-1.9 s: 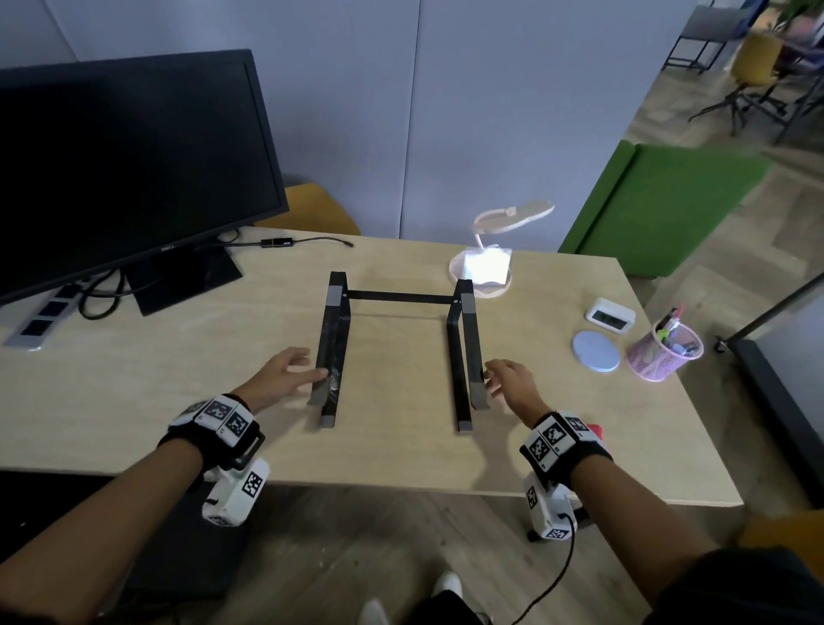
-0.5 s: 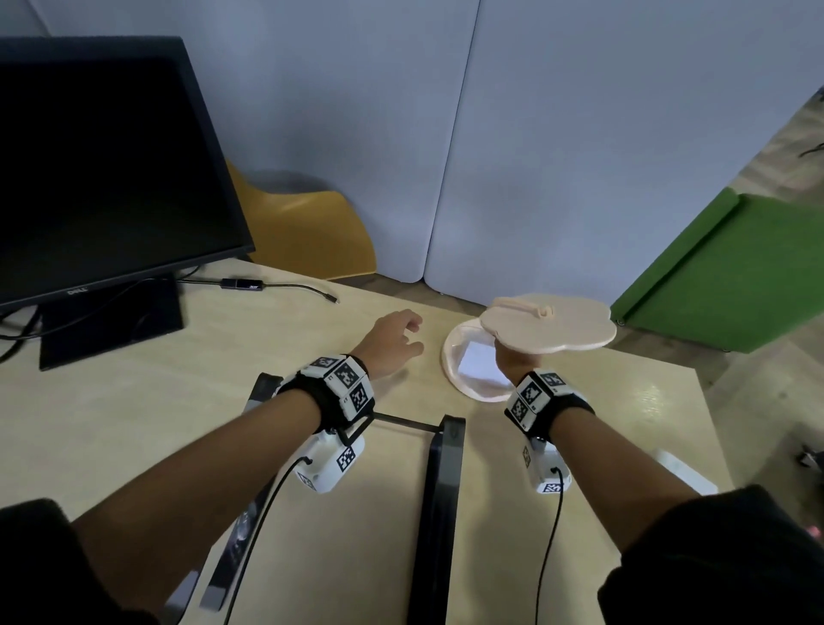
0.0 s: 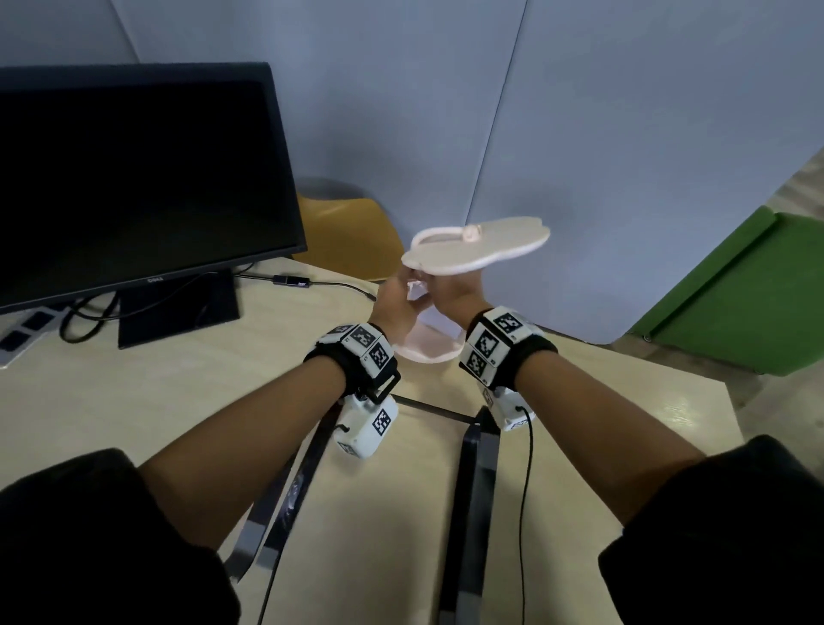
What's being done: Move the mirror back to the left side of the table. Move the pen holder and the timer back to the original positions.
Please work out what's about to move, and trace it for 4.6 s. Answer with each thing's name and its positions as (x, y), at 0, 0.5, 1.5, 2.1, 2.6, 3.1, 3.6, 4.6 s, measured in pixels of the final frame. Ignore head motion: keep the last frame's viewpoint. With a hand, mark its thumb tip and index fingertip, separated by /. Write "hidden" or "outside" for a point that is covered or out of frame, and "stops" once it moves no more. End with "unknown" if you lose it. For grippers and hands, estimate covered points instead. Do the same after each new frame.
pale pink tabletop mirror: (457, 277) (350, 267) (120, 372) (100, 387) (12, 405) outside outside hidden
left hand: (429, 292)/(424, 273) (326, 279)/(330, 275) (109, 378)/(110, 377) (114, 398)/(105, 394) (43, 388)/(60, 367) (9, 395)/(38, 371) (34, 404)/(43, 397) (566, 521)/(574, 469)

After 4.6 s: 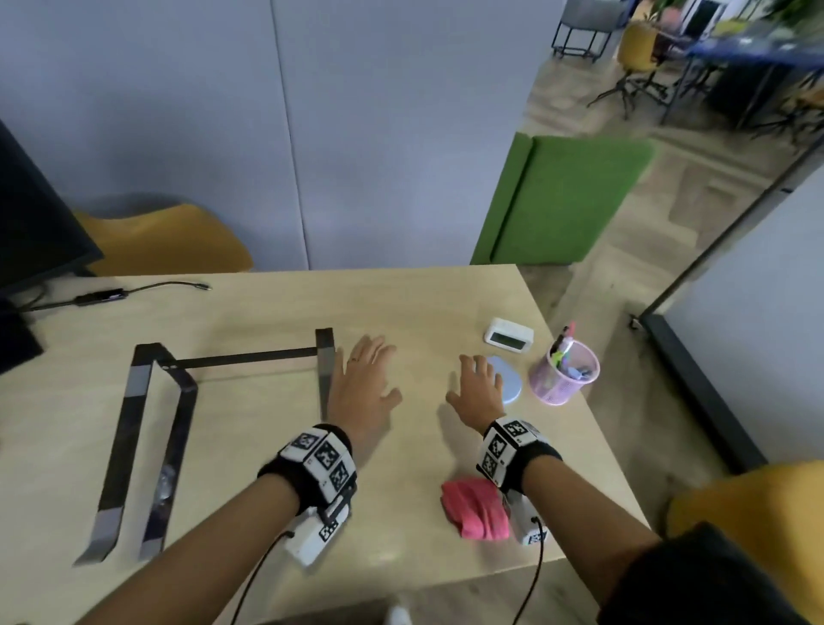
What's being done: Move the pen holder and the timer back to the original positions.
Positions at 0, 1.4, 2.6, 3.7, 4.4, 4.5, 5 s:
round light blue coaster: (506, 380) (374, 438) (383, 438) stops
pink mesh pen holder: (563, 371) (563, 371) (547, 347) (216, 267) (238, 320) stops
left hand: (395, 384)/(392, 346) (363, 393)/(366, 355) (408, 378)/(401, 329) (245, 273)/(204, 246) (254, 323)/(221, 305) (256, 325)/(220, 305) (297, 330)/(275, 295)
right hand: (449, 389)/(462, 357) (369, 468)/(385, 412) (522, 349)/(560, 331) (375, 337)/(391, 321) (380, 395)/(403, 367) (380, 395)/(403, 367) (438, 369)/(453, 342)

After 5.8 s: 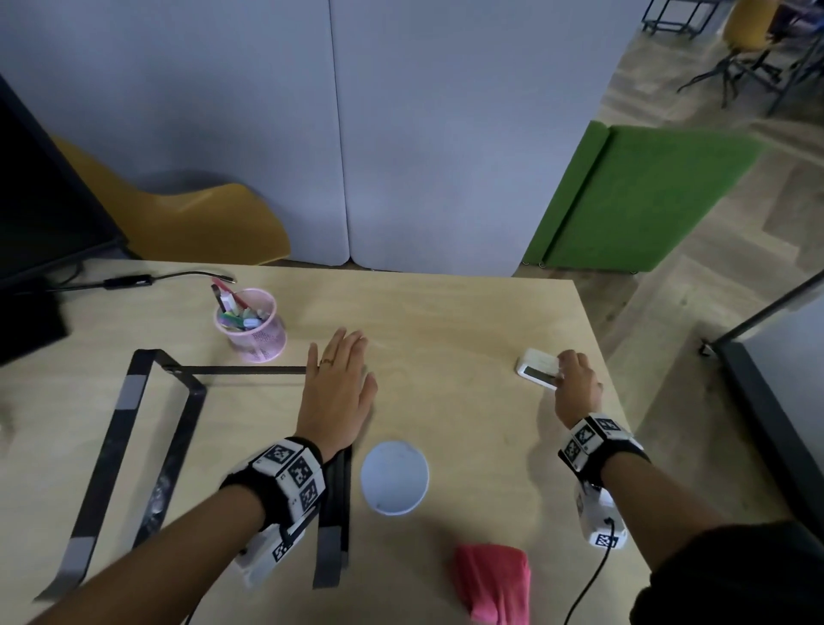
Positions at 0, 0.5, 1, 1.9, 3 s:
white digital timer: (541, 369) (405, 378) (395, 390) (403, 396) (403, 396)
folded pink cloth: (493, 582) (493, 582) (493, 582) (503, 600) (640, 597)
left hand: (369, 374)/(364, 349) (368, 373)/(365, 347) (367, 373)/(366, 344) (490, 563)/(467, 542) (611, 604)/(612, 593)
right hand: (569, 384)/(560, 368) (428, 387)/(422, 369) (414, 401)/(411, 377) (497, 538)/(525, 516) (637, 596)/(654, 568)

